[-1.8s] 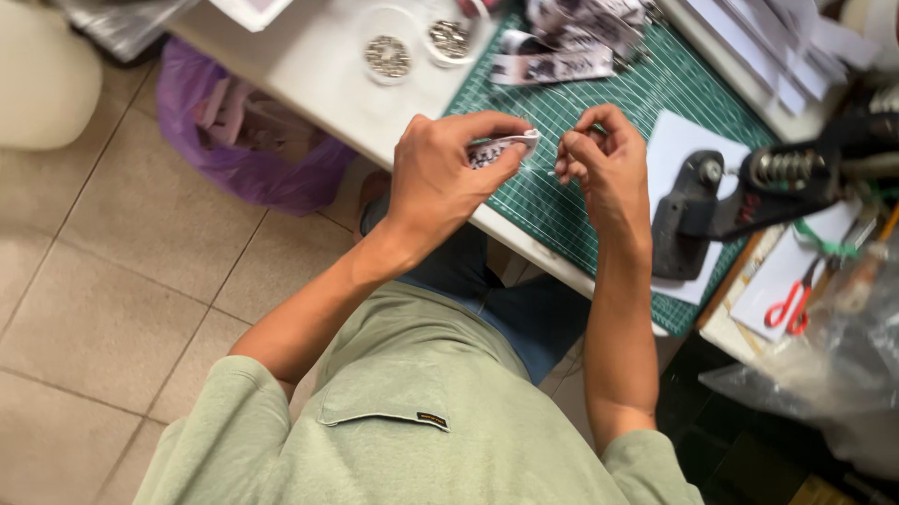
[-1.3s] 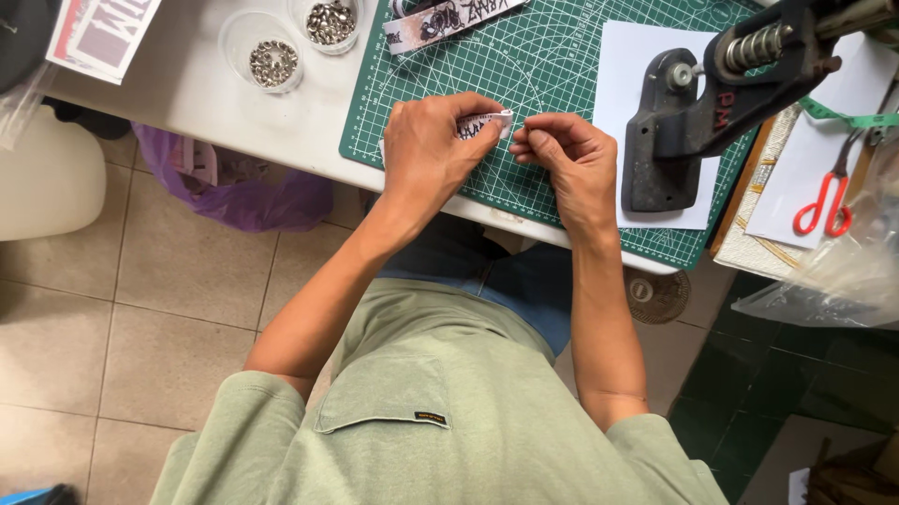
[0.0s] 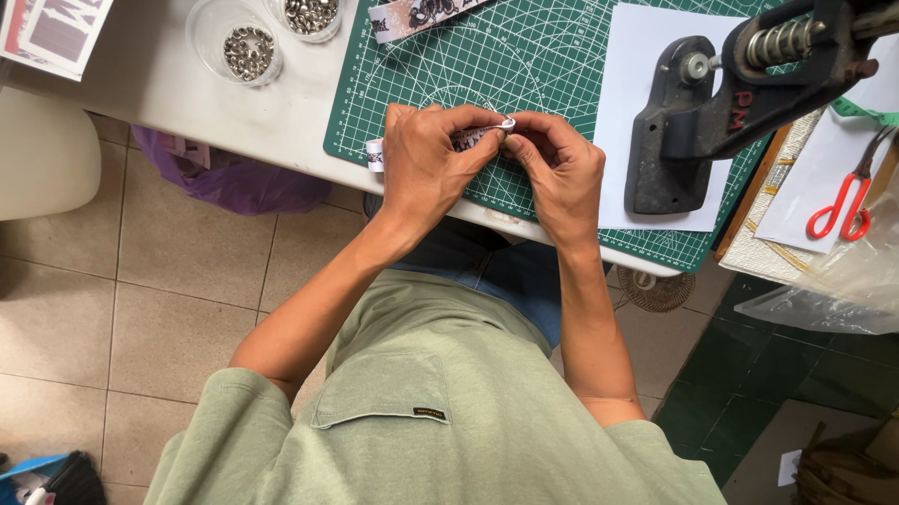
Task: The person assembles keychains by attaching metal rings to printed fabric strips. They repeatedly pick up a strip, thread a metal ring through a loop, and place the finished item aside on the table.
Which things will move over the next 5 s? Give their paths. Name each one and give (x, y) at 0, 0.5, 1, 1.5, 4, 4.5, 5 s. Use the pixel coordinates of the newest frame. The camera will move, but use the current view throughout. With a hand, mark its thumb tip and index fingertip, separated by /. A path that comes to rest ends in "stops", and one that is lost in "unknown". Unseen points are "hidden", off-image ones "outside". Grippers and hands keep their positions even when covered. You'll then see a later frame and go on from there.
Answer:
white printed fabric strap: (468, 137) (467, 146) (468, 151) (462, 140) (415, 152) stops
left hand: (507, 133)/(499, 122) (505, 142)/(498, 134) (506, 150)/(500, 147) (499, 142)/(495, 135) unknown
right hand: (506, 136)/(507, 118) (506, 141)/(509, 127) (508, 145)/(509, 134) (504, 138)/(505, 133) (517, 120)/(519, 108) (519, 120)/(518, 111) (531, 121)/(529, 110)

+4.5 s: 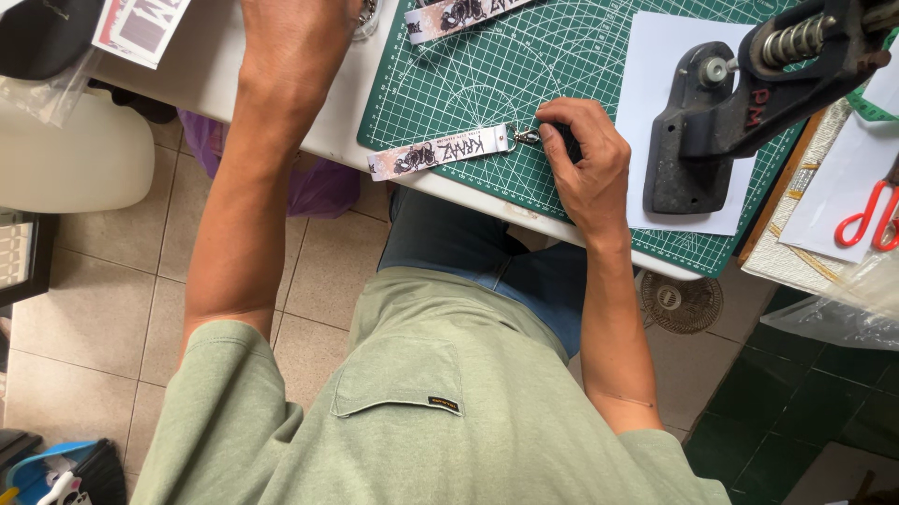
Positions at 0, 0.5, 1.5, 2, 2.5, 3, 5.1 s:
white printed fabric strap: (441, 151) (441, 151) (475, 147) (482, 147) (482, 147) (482, 145) (499, 11)
metal swivel clasp with ring: (527, 136) (527, 136) (529, 136) (526, 134) (524, 135) (524, 144) outside
right hand: (541, 125)/(541, 116) (554, 125)/(552, 115) (542, 140)/(541, 131) (513, 154)/(515, 142) (515, 153)/(517, 144) (511, 149)/(513, 131) (517, 118)/(517, 88)

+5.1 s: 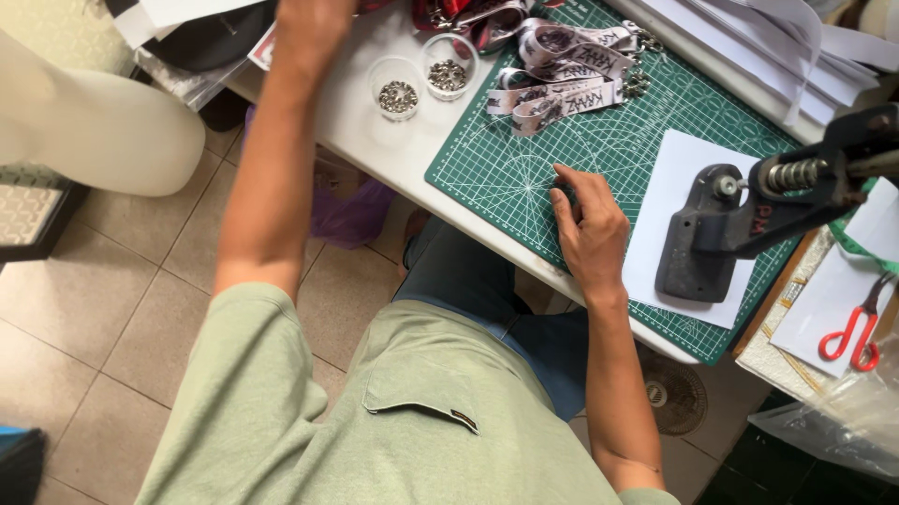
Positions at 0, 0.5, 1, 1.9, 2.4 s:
white printed fabric strap loop: hidden hidden (543, 66) (508, 200) (503, 199)

